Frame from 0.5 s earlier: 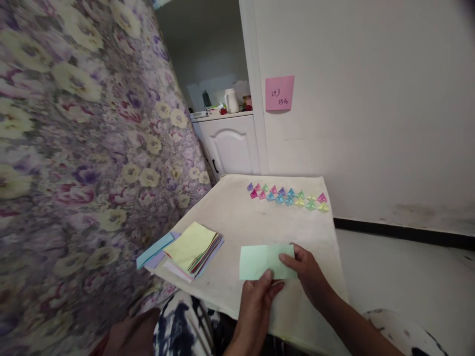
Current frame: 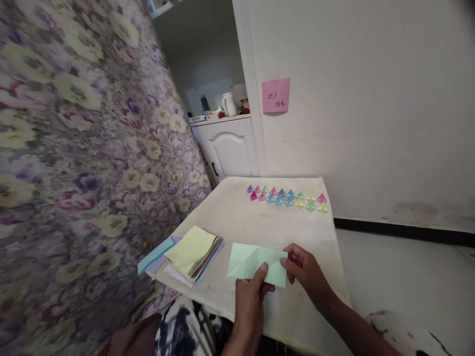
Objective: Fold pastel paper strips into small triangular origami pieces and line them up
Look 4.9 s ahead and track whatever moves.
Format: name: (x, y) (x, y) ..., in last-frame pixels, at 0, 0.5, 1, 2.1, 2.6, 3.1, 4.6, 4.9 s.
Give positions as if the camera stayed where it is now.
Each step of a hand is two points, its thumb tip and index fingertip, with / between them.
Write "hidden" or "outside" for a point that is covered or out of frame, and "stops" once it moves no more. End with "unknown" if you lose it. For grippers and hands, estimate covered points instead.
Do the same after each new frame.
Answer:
light green origami paper: (257, 264) (251, 264) (253, 267) (256, 269) (273, 269) (273, 268) (270, 273) (271, 273)
left hand: (266, 265)/(266, 262) (261, 266)/(262, 263) (265, 273)/(274, 280) (270, 274)/(274, 285) (282, 283)/(284, 300) (263, 268)/(269, 263) (260, 265)/(262, 264) (253, 264)/(257, 261)
right hand: (281, 258)/(284, 260) (284, 275)/(274, 268) (281, 267)/(285, 274) (284, 266)/(281, 252) (280, 275)/(288, 277) (281, 274)/(289, 275) (277, 278)/(284, 279) (277, 278)/(283, 279)

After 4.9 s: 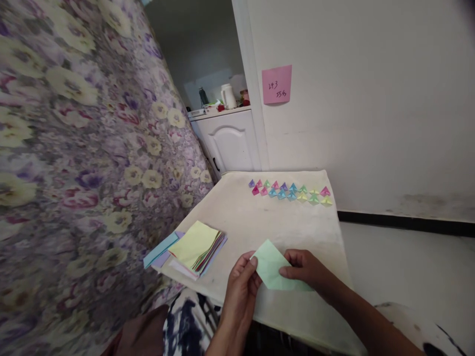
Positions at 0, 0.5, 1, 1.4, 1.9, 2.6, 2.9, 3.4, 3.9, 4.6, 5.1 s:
light green origami paper: (275, 267) (276, 268) (275, 273) (278, 277) (279, 278) (280, 277) (280, 277) (283, 283) (285, 275) (278, 274) (267, 268)
left hand: (256, 258)/(260, 255) (262, 261)/(264, 253) (260, 260)/(262, 254) (265, 265)/(263, 255) (272, 271)/(273, 268) (273, 269)/(278, 272) (276, 270)/(277, 273) (260, 263)/(267, 270) (290, 290)/(287, 302) (287, 283)/(288, 276) (273, 276)/(268, 262)
right hand: (281, 272)/(287, 272) (281, 271)/(286, 272) (281, 276)/(287, 275) (281, 281)/(286, 279) (281, 280)/(287, 279) (284, 278)/(283, 270) (286, 278)/(289, 278) (287, 284)/(291, 281) (288, 276)/(293, 275) (291, 277)/(288, 277) (289, 271)/(283, 263)

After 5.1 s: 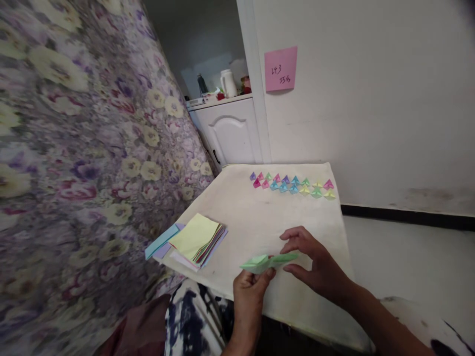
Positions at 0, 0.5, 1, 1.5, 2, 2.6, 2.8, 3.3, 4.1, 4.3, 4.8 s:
left hand: (274, 270)/(269, 255) (275, 270)/(269, 253) (276, 269)/(272, 255) (276, 270)/(272, 259) (277, 269)/(274, 257) (279, 271)/(277, 264) (280, 271)/(278, 270) (281, 272)/(278, 268) (279, 271)/(278, 263) (279, 270)/(276, 262) (270, 267)/(273, 260)
right hand: (291, 265)/(285, 257) (289, 264)/(283, 261) (286, 263)/(279, 265) (288, 260)/(278, 257) (287, 260)/(283, 265) (286, 267)/(278, 268) (287, 267)/(278, 267) (286, 266)/(279, 268) (288, 267)/(283, 264) (287, 265)/(284, 267) (286, 268)/(287, 270)

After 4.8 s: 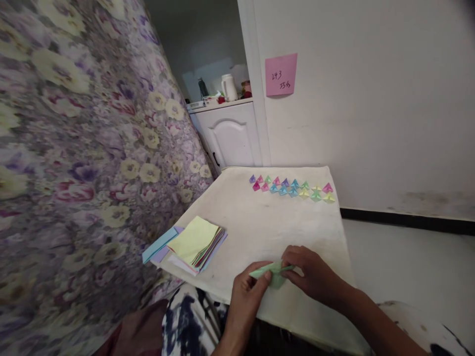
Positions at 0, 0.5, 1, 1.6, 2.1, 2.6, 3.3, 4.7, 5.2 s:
light green origami paper: (272, 272) (278, 291) (277, 292) (278, 278) (277, 277) (276, 274) (274, 267) (278, 281) (277, 276)
left hand: (270, 271)/(274, 264) (274, 285)/(271, 304) (270, 291)/(274, 295) (264, 276)/(271, 276) (266, 275)/(273, 259) (265, 273)/(271, 258) (267, 272)/(269, 260) (271, 263)/(272, 270) (274, 266)/(269, 276)
right hand: (286, 273)/(287, 274) (286, 278)/(284, 285) (288, 276)/(279, 286) (291, 277)/(275, 273) (284, 267)/(276, 266) (292, 267)/(276, 263) (291, 266)/(277, 264) (278, 271)/(283, 274) (279, 277)/(278, 277)

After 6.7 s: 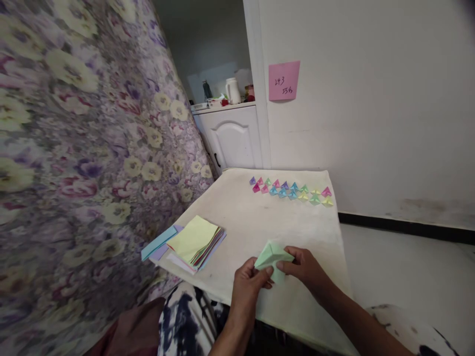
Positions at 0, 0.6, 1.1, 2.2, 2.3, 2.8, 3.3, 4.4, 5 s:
light green origami paper: (273, 259) (276, 253) (279, 245) (259, 224) (259, 226) (258, 227) (259, 227) (262, 232) (258, 229)
left hand: (273, 268)/(271, 269) (280, 261)/(281, 260) (283, 252)/(284, 253) (260, 228)/(263, 234) (262, 229)/(264, 235) (261, 229)/(263, 235) (261, 230)/(261, 239) (260, 229)/(265, 241) (258, 228)/(265, 226)
right hand: (278, 264)/(283, 267) (282, 258)/(287, 261) (284, 246)/(286, 250) (271, 223)/(270, 216) (269, 224)/(268, 218) (269, 227)/(269, 227) (270, 228)/(268, 227) (270, 231)/(272, 234) (270, 236)/(260, 232)

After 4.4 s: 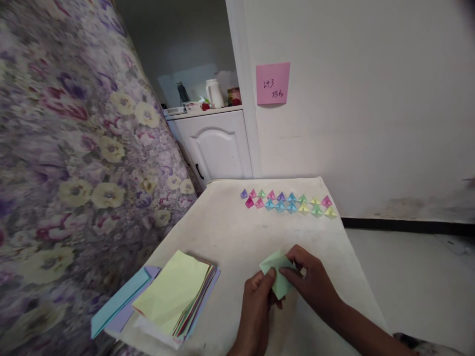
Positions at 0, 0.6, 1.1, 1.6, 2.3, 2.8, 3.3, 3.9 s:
light green origami paper: (278, 272) (272, 270) (270, 266) (273, 266) (281, 268) (276, 269) (286, 281) (289, 286)
left hand: (275, 269)/(283, 287) (272, 269)/(281, 264) (262, 262)/(273, 258) (273, 267)/(280, 265) (269, 267)/(282, 266) (277, 272)/(280, 267) (289, 283)/(291, 279) (289, 285)/(275, 256)
right hand: (286, 268)/(291, 273) (289, 278)/(275, 274) (293, 282)/(272, 274) (284, 274)/(285, 260) (283, 277)/(280, 257) (281, 282)/(279, 263) (285, 263)/(291, 272) (286, 273)/(280, 268)

